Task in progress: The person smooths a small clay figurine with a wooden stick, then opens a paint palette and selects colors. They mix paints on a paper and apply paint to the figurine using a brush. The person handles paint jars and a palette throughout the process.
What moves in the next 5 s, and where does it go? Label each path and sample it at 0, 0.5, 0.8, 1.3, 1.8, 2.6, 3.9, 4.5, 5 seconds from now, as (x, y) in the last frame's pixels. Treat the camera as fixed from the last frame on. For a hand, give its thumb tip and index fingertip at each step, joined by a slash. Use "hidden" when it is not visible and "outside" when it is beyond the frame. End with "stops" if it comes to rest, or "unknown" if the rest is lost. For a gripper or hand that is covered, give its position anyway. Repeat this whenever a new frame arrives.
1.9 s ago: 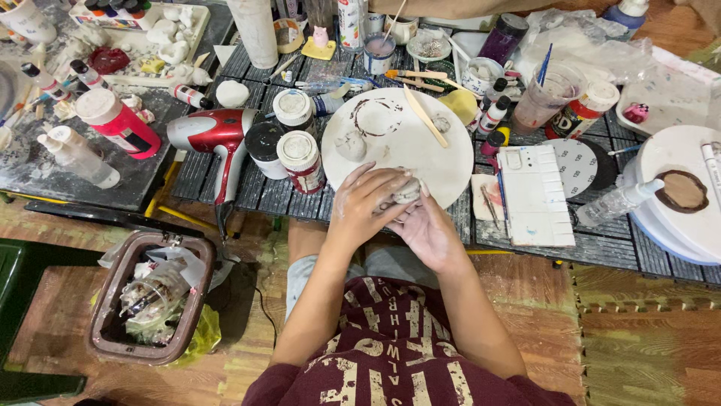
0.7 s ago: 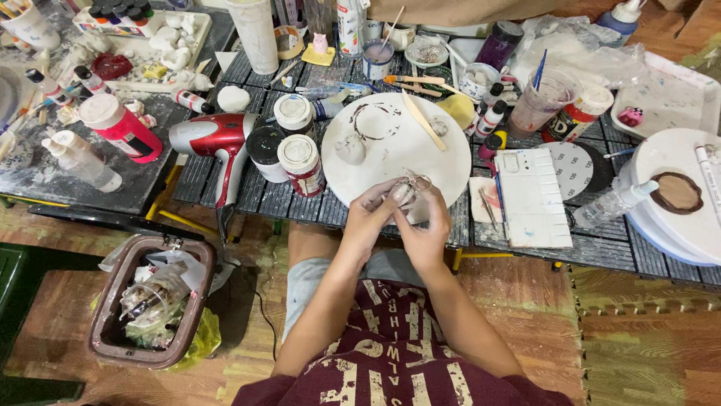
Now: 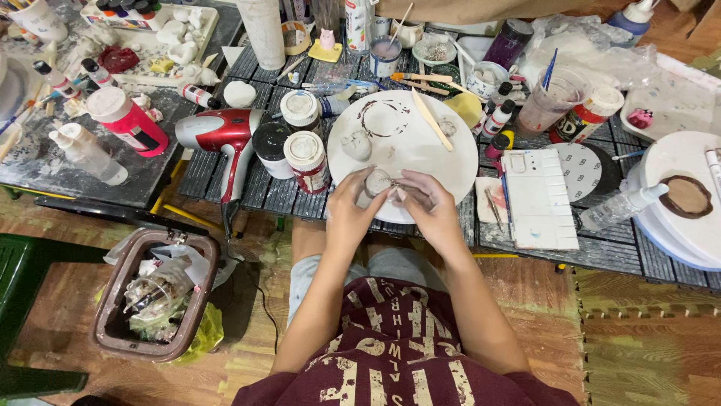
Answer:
round clay figurine with metal ring: (379, 183) (375, 184) (372, 183) (376, 175) (397, 169) (389, 179) (381, 180) (385, 184) (386, 186)
yellow sponge: (464, 108) (464, 108) (464, 108) (464, 108) (464, 108) (452, 98) (425, 159) (418, 197) (399, 199)
left hand: (388, 190)/(372, 167) (385, 193)/(369, 171) (383, 195)/(364, 171) (386, 184)/(372, 167) (379, 162)/(410, 158) (373, 168)/(402, 164) (361, 176)/(378, 161) (366, 181)/(391, 168) (368, 183)/(392, 169)
right hand: (403, 196)/(402, 174) (403, 186)/(404, 166) (393, 169)/(394, 155) (431, 192)/(430, 171) (484, 114)/(478, 108) (464, 108)/(468, 104) (423, 173)/(441, 153) (412, 199)/(416, 182) (405, 206)/(398, 191)

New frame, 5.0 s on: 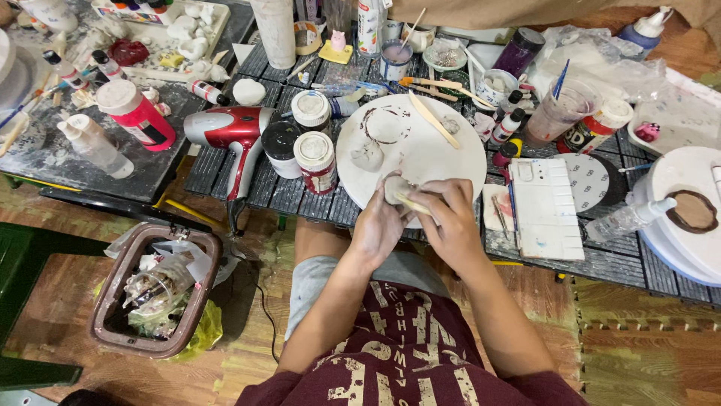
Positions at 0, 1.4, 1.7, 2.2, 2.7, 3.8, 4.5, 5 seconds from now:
yellow sponge: (413, 204) (424, 199) (423, 199) (411, 197) (403, 208) (396, 211) (408, 194) (421, 197)
right hand: (415, 210)/(409, 196) (425, 205)/(413, 194) (425, 206)/(416, 194) (416, 205)/(403, 189) (411, 213)/(397, 202) (401, 212)/(393, 211) (416, 203)/(407, 193) (425, 208)/(418, 202)

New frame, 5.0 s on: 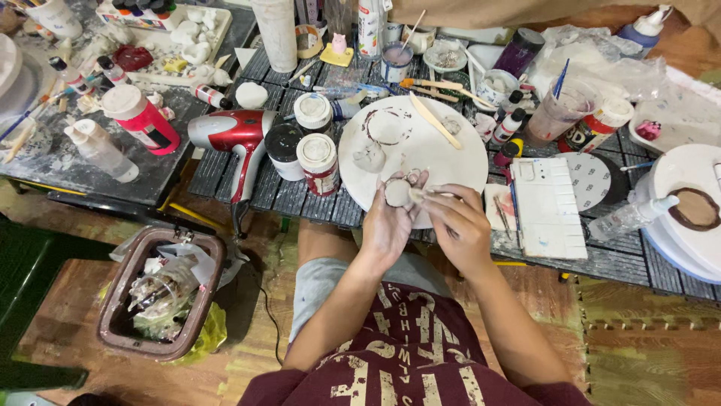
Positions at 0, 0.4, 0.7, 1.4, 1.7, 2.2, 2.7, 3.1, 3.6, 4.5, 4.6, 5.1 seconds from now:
yellow sponge: (421, 196) (435, 201) (439, 199) (446, 199) (431, 191) (420, 196) (412, 210) (413, 203) (428, 197) (453, 188) (446, 191) (428, 200)
left hand: (378, 184)/(402, 175) (380, 184)/(404, 171) (383, 182)/(407, 170) (385, 182)/(412, 170) (387, 180)/(416, 170) (385, 180)/(414, 174) (383, 184)/(410, 177) (385, 181)/(414, 175) (379, 181)/(406, 172) (418, 210)/(411, 167) (416, 211)/(408, 165) (411, 208)/(403, 180)
right hand: (426, 208)/(419, 201) (422, 214)/(414, 210) (433, 212)/(423, 208) (437, 213)/(429, 210) (432, 208)/(426, 200) (417, 206)/(412, 204) (414, 222)/(407, 214) (414, 212)/(406, 204) (441, 211)/(437, 203) (448, 196)/(448, 178) (441, 197)/(441, 181) (432, 207)/(424, 194)

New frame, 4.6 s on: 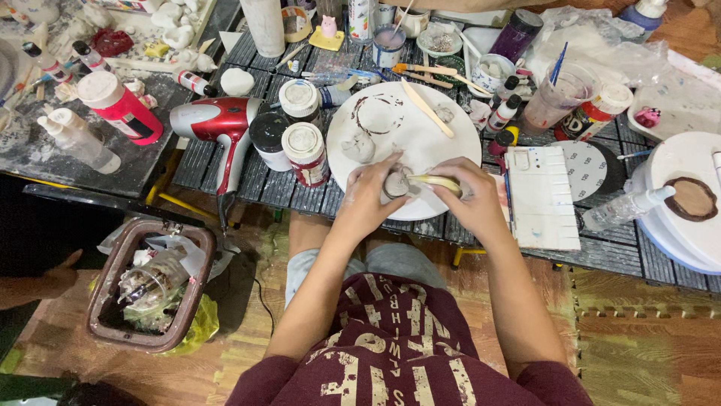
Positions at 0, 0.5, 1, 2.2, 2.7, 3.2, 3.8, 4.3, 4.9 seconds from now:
yellow sponge: (437, 182) (419, 190) (427, 184) hidden (476, 118) stops
small gray clay scrap: (445, 113) (445, 113) (445, 113) (444, 112) (410, 111) (377, 128) (368, 120) (361, 140) hidden
left hand: (407, 202)/(398, 154) (402, 199)/(394, 170) (403, 200)/(395, 172) (403, 197)/(397, 170) (403, 197)/(397, 169) (403, 197)/(396, 168) (373, 166)/(340, 136) (370, 165)/(342, 128) (375, 163)/(356, 134)
right hand: (433, 187)/(432, 171) (423, 198)/(415, 184) (434, 194)/(425, 180) (449, 118)/(446, 103) (412, 114)/(419, 92) (397, 124)/(384, 113) (378, 125)/(373, 114) (367, 161)/(356, 132) (371, 155)/(365, 125)

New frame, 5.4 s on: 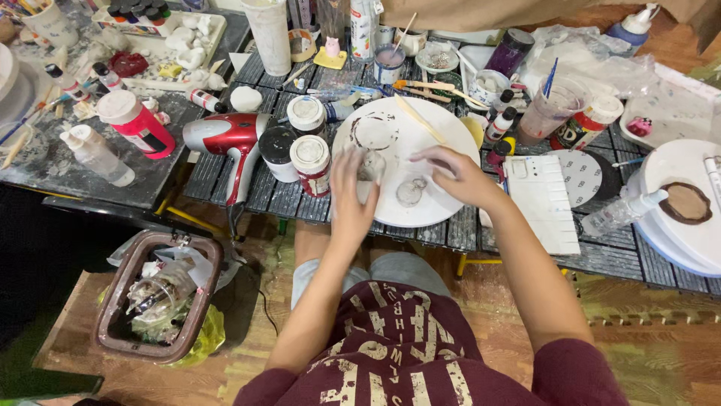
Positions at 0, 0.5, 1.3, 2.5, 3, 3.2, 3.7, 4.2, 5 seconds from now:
left hand: (375, 182)/(359, 152) (435, 209)/(414, 172) (428, 206)/(416, 161) (427, 205)/(414, 166) (421, 204)/(408, 167) (417, 205)/(402, 167) (414, 204)/(393, 169) (411, 214)/(399, 182) (487, 234)/(493, 216)
right hand: (436, 178)/(415, 158) (435, 193)/(430, 183) (428, 174)/(426, 164) (438, 186)/(433, 179) (429, 180)/(429, 173) (422, 180)/(422, 172) (405, 178)/(403, 169) (472, 218)/(475, 204) (543, 242)/(589, 240)

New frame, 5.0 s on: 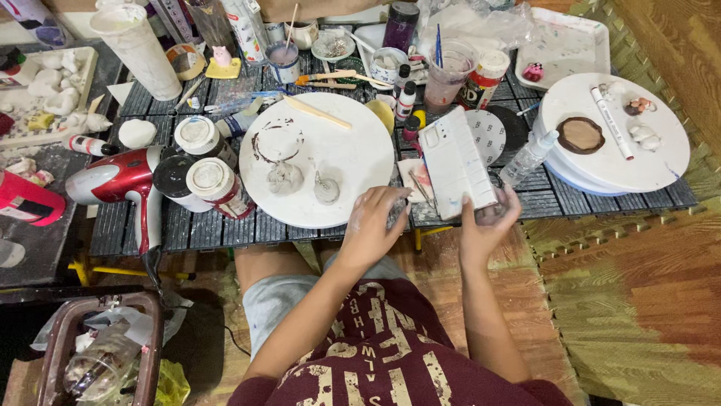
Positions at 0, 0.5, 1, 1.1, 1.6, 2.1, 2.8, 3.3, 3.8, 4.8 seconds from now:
white folding paint palette: (457, 164) (489, 133) (361, 114) (365, 104) (393, 105) (372, 96) (350, 97) (350, 106) (355, 102) (360, 65)
wooden sculpting knife: (317, 112) (317, 112) (317, 112) (317, 112) (340, 115) (317, 90) (265, 71) stops
left hand: (406, 210)/(407, 191) (404, 203)/(404, 184) (338, 166)/(334, 144) (324, 146)/(318, 121) (324, 120)/(328, 96) (312, 106)/(293, 91) (314, 79)/(318, 75) (343, 99)/(332, 78) (345, 95)/(333, 70) (366, 83)/(334, 38)
right hand: (465, 201)/(504, 187) (514, 181)/(552, 172) (399, 161)/(405, 154) (404, 156)/(413, 146) (427, 141)/(439, 129) (406, 132)/(417, 119) (384, 140)/(389, 127) (350, 130)/(352, 94) (357, 113)/(361, 78) (362, 108)/(369, 70)

